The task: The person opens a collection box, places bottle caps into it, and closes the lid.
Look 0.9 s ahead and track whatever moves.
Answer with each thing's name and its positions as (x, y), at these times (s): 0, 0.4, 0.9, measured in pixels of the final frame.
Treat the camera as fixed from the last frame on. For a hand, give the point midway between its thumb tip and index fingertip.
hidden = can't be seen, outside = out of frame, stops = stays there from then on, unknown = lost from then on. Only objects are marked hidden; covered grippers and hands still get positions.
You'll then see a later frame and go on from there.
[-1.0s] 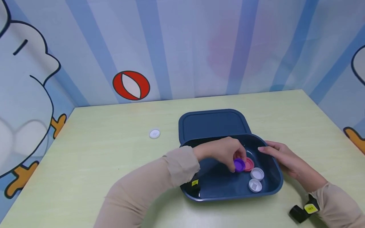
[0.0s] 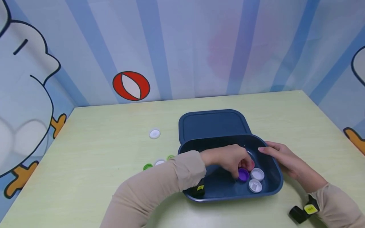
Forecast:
left hand: (241, 170) (239, 164) (223, 154)

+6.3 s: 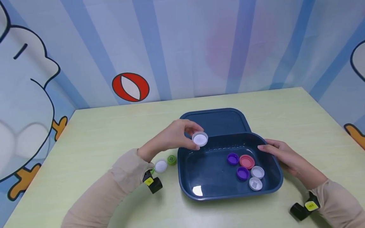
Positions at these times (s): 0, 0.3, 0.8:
white bottle cap: (200, 139) (207, 141) hidden
left hand: (199, 138) (206, 140) unknown

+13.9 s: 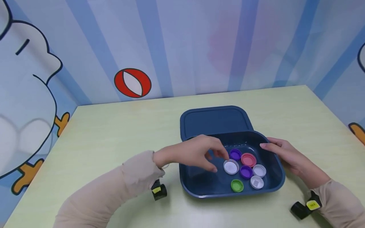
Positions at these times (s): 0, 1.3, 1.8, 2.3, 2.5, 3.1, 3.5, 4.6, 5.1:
white bottle cap: hidden (164, 163) (163, 162) (162, 161) (162, 162) (161, 162) (162, 160) (164, 155) (168, 152)
left hand: (219, 162) (167, 149) (167, 156) (168, 158) (167, 159) (166, 159) (167, 157) (169, 152) (173, 150)

